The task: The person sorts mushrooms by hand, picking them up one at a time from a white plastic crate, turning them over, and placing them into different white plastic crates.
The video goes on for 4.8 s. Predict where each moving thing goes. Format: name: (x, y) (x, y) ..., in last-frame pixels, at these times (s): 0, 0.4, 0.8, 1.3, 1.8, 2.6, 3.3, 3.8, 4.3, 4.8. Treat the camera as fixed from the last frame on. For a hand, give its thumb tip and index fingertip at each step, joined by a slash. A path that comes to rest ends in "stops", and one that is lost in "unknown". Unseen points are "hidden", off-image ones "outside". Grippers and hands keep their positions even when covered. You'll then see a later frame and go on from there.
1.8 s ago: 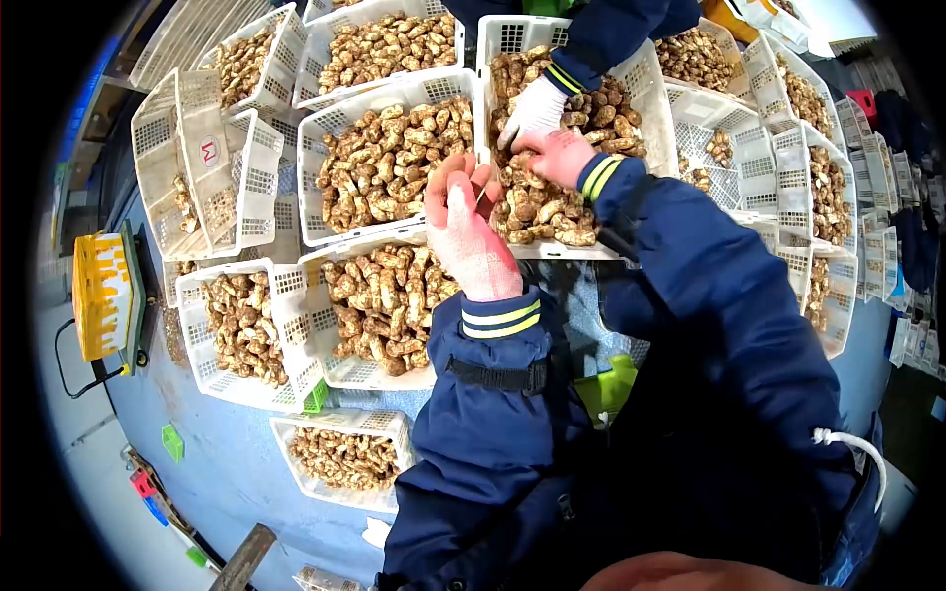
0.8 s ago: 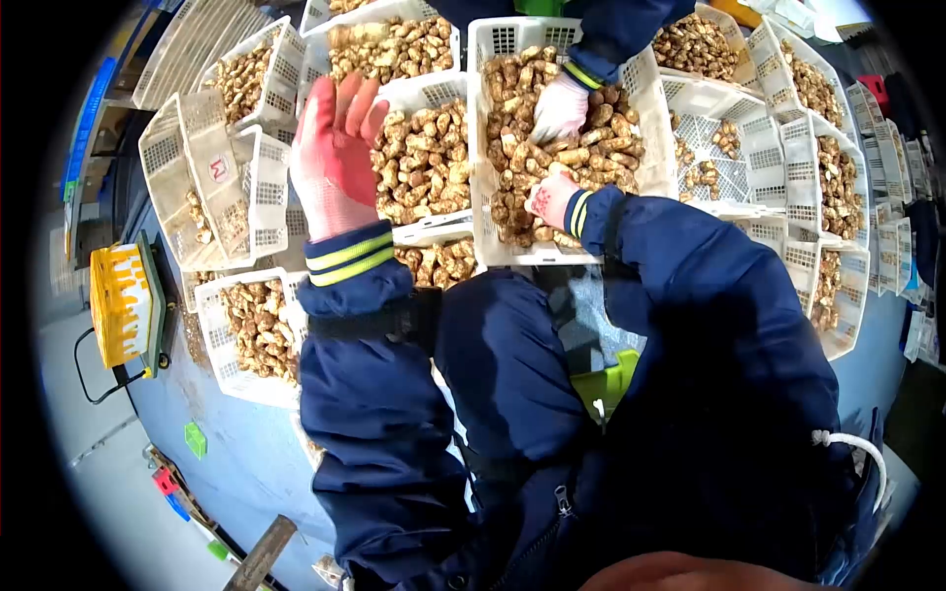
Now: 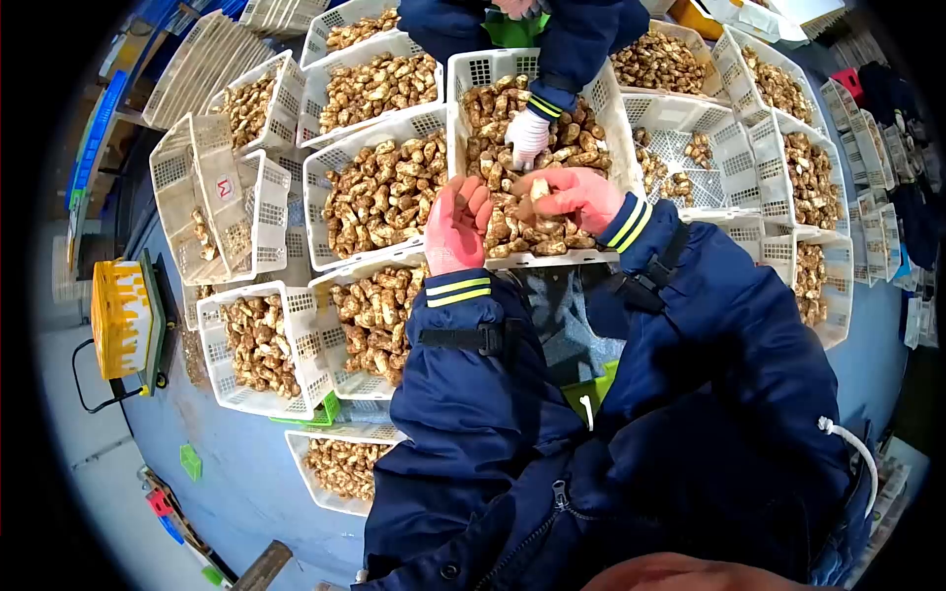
brown-capped mushroom with white stem: (535, 195) (500, 158) hidden hidden hidden hidden hidden hidden hidden hidden
white-stemmed mushroom: hidden hidden hidden (499, 196) (488, 204) (389, 70) hidden hidden hidden hidden
tan mushroom: hidden hidden hidden hidden hidden hidden (492, 188) (411, 89) hidden hidden
long pale mushroom: hidden hidden hidden hidden hidden hidden hidden hidden (528, 164) (455, 116)
left hand: (444, 184)/(458, 174) (415, 190)/(429, 176) (419, 187)/(433, 174) (504, 188)/(506, 189) (476, 185)/(501, 186) (394, 134)/(396, 110) (471, 178)/(485, 174) (395, 110)/(427, 108) (447, 175)/(467, 165) (436, 181)/(453, 168)
right hand: (543, 200)/(519, 190) (513, 140)/(504, 147) (512, 214)/(500, 202) (511, 182)/(493, 158) (531, 186)/(525, 174) (537, 222)/(530, 206) (514, 188)/(504, 176) (550, 216)/(531, 210) (548, 161)/(524, 142) (493, 127)/(481, 108)

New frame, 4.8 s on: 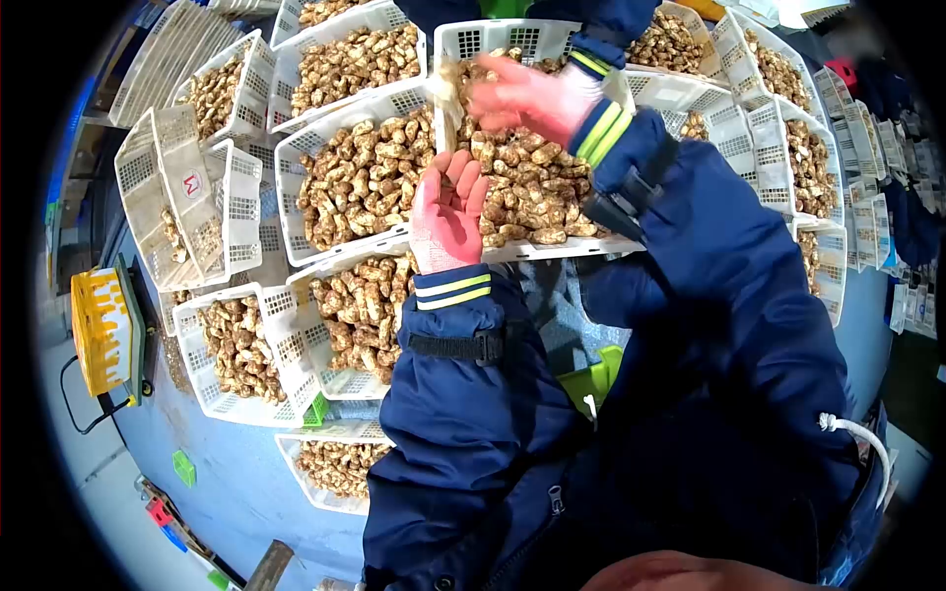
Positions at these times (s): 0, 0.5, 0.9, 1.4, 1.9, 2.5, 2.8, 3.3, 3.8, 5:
mottled brown mushroom: hidden hidden (562, 168) (539, 166) (546, 164) hidden hidden hidden hidden hidden
small brown mushroom: hidden hidden hidden hidden hidden hidden (540, 151) (545, 187) hidden hidden
tan mushroom: hidden hidden hidden hidden hidden hidden hidden hidden (546, 187) (475, 121)
left hand: (427, 170)/(445, 154) (434, 164)/(453, 151) (453, 163)/(467, 155) (447, 158)/(465, 149) (449, 158)/(467, 148) (441, 157)/(461, 145) (441, 156)/(460, 144) (440, 158)/(461, 147) (434, 158)/(454, 145) (400, 168)/(418, 151)
right hand: (494, 106)/(478, 84) (572, 187)/(561, 180) (566, 175)/(551, 156) (551, 167)/(529, 146) (571, 173)/(531, 141) (555, 180)/(550, 158) (545, 153)/(537, 142) (561, 189)/(538, 173) (554, 208)/(553, 188) (498, 116)/(498, 130)

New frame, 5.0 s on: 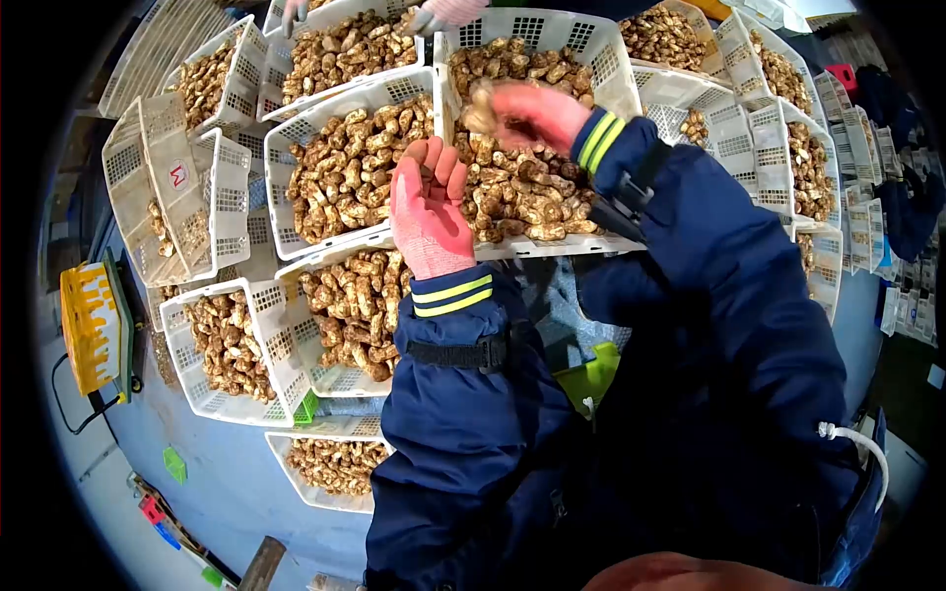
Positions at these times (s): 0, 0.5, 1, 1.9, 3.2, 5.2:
left hand: (399, 159)/(418, 141) (404, 157)/(424, 140) (404, 159)/(422, 141) (501, 142)/(509, 136) (487, 137)/(505, 154) (441, 144)/(472, 142)
right hand: (504, 106)/(502, 121) (541, 161)/(518, 140) (566, 161)/(540, 143) (552, 173)/(540, 135) (558, 173)/(560, 147) (510, 132)/(501, 136)

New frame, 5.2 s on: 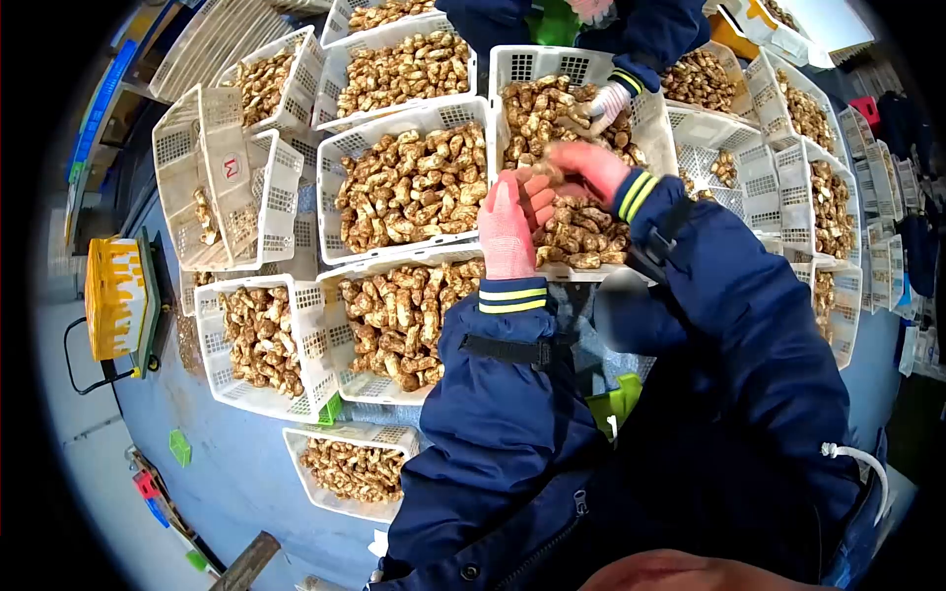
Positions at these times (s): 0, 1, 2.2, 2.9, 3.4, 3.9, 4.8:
left hand: (501, 168)/(527, 170) (508, 166)/(529, 165) (511, 167)/(525, 163) (574, 193)/(572, 186) (575, 189)/(581, 186) (586, 197)/(586, 199) (526, 168)/(534, 165)
right hand: (558, 164)/(550, 168) (588, 211)/(586, 205) (699, 107)/(689, 109) (618, 171)/(596, 161) (624, 157)/(594, 145) (615, 175)/(589, 155) (616, 195)/(615, 180)

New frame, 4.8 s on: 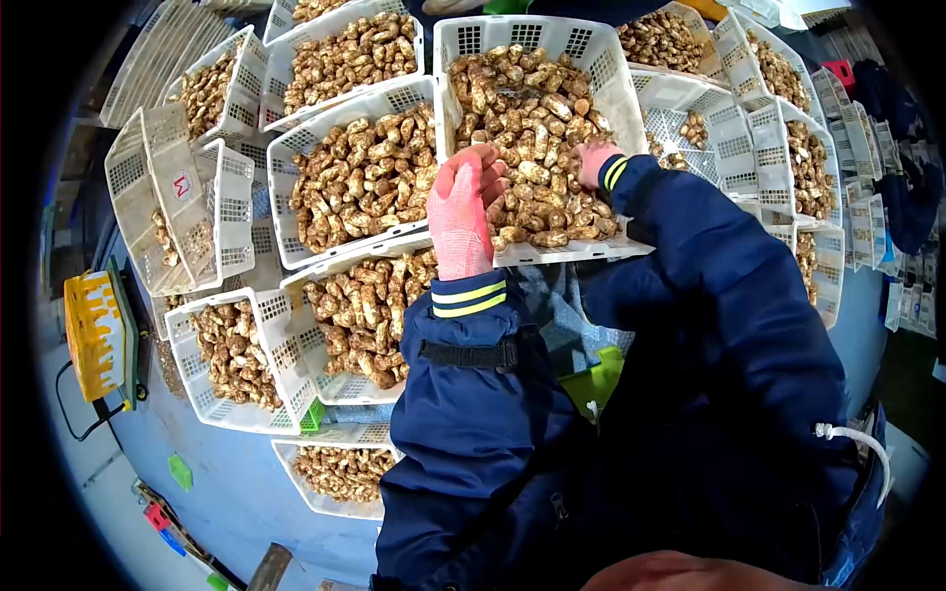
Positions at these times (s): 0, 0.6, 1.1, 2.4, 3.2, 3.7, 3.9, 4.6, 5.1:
cream-stemmed mushroom: hidden hidden hidden (517, 123) (552, 144) hidden hidden hidden hidden
left hand: (471, 151)/(481, 145) (437, 158)/(453, 147) (417, 156)/(432, 144) (448, 158)/(453, 150) (533, 158)/(548, 164) (496, 145)/(512, 144) (476, 145)/(490, 138) stops
right hand: (579, 166)/(577, 150) (541, 209)/(520, 197) (499, 167)/(505, 147) (525, 123)/(511, 114) (565, 143)/(533, 105) (684, 65)/(669, 70) (582, 127)/(574, 129) (567, 121)/(531, 88) (550, 147)/(522, 121)

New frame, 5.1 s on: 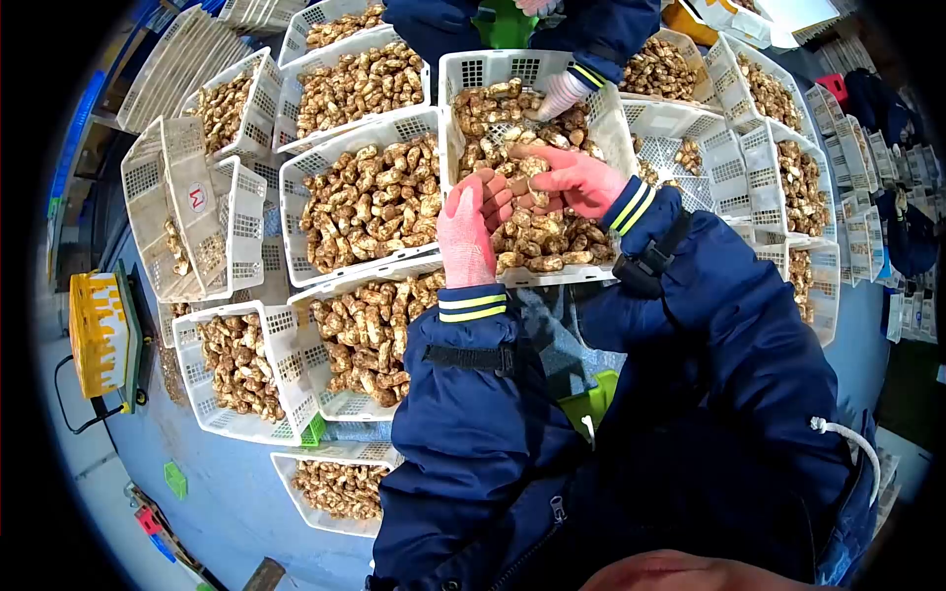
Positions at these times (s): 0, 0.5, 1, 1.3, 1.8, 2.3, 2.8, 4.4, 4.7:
curved pale mushroom with brown cap: hidden hidden (586, 189) (521, 195) (517, 195) hidden hidden hidden hidden
small brown mushroom: hidden hidden hidden hidden hidden hidden hidden (558, 207) (480, 139)
left hand: (471, 176)/(486, 170) (489, 181)/(499, 175) (498, 179)/(507, 179) (482, 175)/(511, 170) (480, 180)/(506, 168) (487, 176)/(505, 172) (483, 174)/(504, 169) (441, 179)/(457, 166) (431, 183)/(447, 170)
right hand: (541, 175)/(517, 152) (539, 174)/(518, 151) (600, 203)/(573, 172) (554, 202)/(535, 151) (552, 207)/(539, 179) (661, 106)/(642, 108) (599, 149)/(589, 144) (548, 197)/(547, 204) (499, 149)/(495, 137)

